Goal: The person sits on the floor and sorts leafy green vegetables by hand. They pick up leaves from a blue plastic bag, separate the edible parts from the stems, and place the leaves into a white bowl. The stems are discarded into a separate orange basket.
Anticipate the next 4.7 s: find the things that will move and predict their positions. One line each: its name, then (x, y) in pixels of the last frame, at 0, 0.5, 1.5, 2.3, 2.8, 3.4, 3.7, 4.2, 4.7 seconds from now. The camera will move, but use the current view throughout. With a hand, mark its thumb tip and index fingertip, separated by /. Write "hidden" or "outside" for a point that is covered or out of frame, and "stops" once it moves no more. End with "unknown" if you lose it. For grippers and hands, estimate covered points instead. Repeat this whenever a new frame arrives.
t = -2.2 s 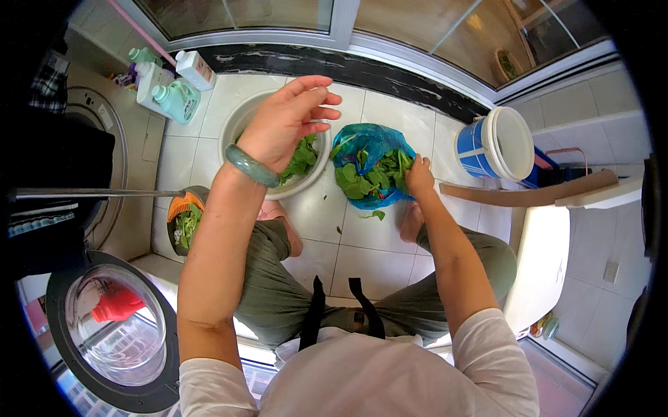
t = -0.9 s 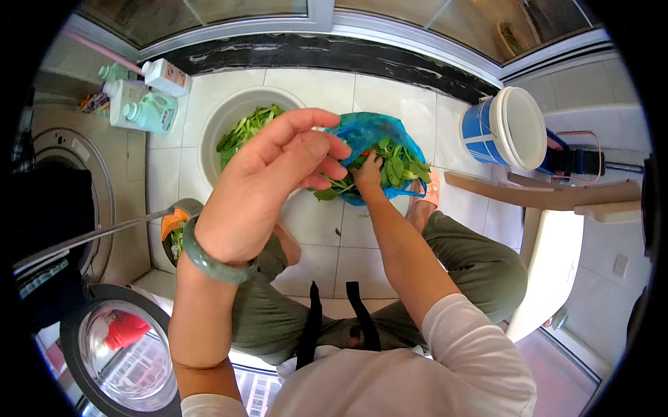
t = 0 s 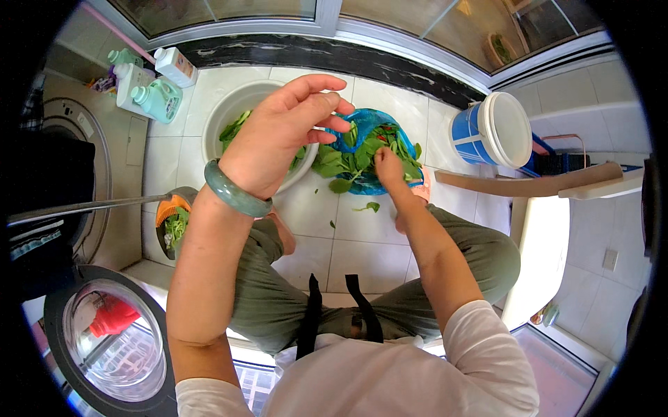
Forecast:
leafy green vegetable stalk: hidden hidden (384, 171) (393, 182) (418, 208) (423, 205) (416, 178) (411, 191) (400, 206)
left hand: (332, 97)/(344, 89) (203, 61)/(224, 47) (395, 131)/(388, 123) (417, 145)/(407, 141) (432, 148)/(425, 162) (417, 144)/(420, 149) (396, 133)/(401, 132) (394, 137)/(391, 143) (391, 152)/(389, 157)
right hand: (376, 153)/(379, 152) (362, 134)/(366, 131) (390, 140)/(395, 132) (412, 151)/(406, 145) (433, 162)/(431, 158) (432, 127)/(429, 134) (411, 135)/(406, 143) (399, 144)/(392, 150) (398, 161)/(397, 159)

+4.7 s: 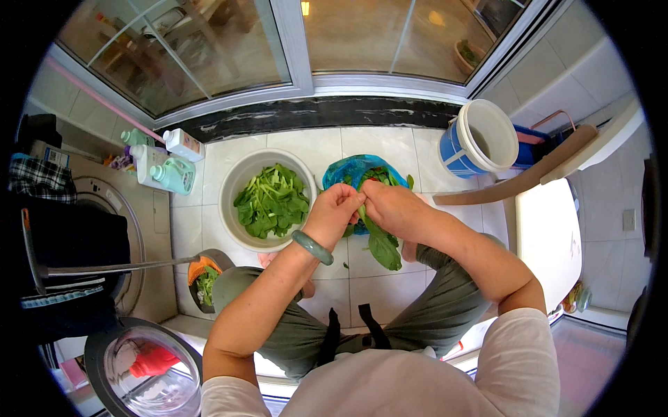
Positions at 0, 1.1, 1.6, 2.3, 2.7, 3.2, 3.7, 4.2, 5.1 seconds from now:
leafy green vegetable stalk: (379, 238) (374, 224) (378, 230) (388, 223) (383, 222) (392, 230) (391, 233) (272, 199) hidden
left hand: (362, 194)/(362, 199) (356, 186)/(355, 190) (358, 189)/(356, 197) (353, 186)/(354, 189) (357, 196)/(356, 188) (358, 201)/(356, 193) (358, 163)/(361, 161) (317, 145)/(322, 146) (266, 147)/(270, 144)
right hand: (368, 201)/(370, 199) (361, 188)/(363, 202) (364, 197)/(361, 197) (364, 190)/(364, 203) (366, 200)/(371, 198) (368, 198)/(368, 201) (358, 187)/(354, 195) (280, 172)/(288, 168) (358, 214)/(360, 218)

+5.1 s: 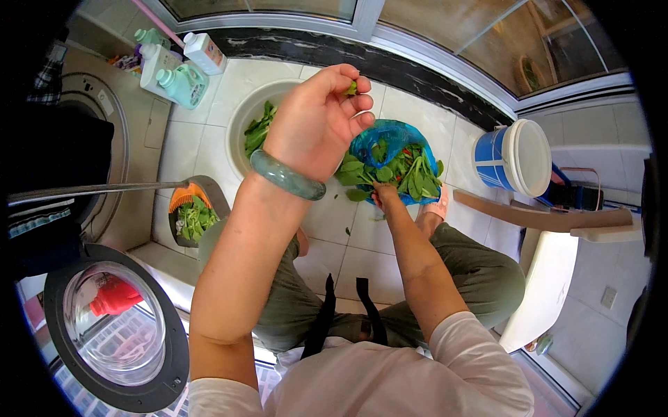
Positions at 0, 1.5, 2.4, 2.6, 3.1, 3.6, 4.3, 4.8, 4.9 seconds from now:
leafy green vegetable stalk: (365, 186) (435, 186) (436, 190) (437, 197) (442, 211) (436, 205) (425, 210) (426, 210) (433, 212)
left hand: (344, 76)/(352, 73) (434, 147)/(437, 151) (425, 147)/(420, 151) (424, 152)/(419, 155) (421, 164)/(417, 167) (419, 154)/(421, 155) (416, 154)/(412, 158) stops
right hand: (374, 180)/(375, 185) (444, 145)/(433, 142) (439, 160)/(426, 154) (436, 162)/(423, 161) (431, 162)/(421, 177) (429, 156)/(417, 169) (414, 169)/(411, 177) (416, 167)/(414, 180) (418, 165)/(416, 179)

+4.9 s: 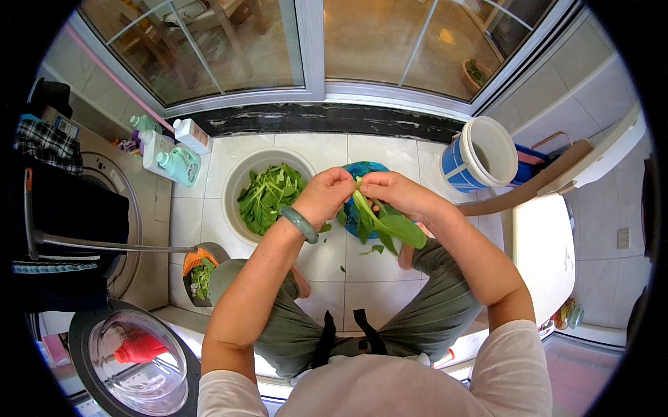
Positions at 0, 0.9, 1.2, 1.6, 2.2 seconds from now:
leafy green vegetable stalk: (384, 221) (388, 215) (389, 215) (391, 218) (398, 194)
left hand: (355, 182)/(353, 187) (354, 180)/(354, 181) (360, 189)/(358, 186) (356, 186)/(354, 181) (189, 171)/(194, 175)
right hand: (361, 188)/(364, 200) (361, 188)/(360, 195) (364, 191)/(363, 199) (367, 189)/(369, 200) (387, 162)/(375, 157)

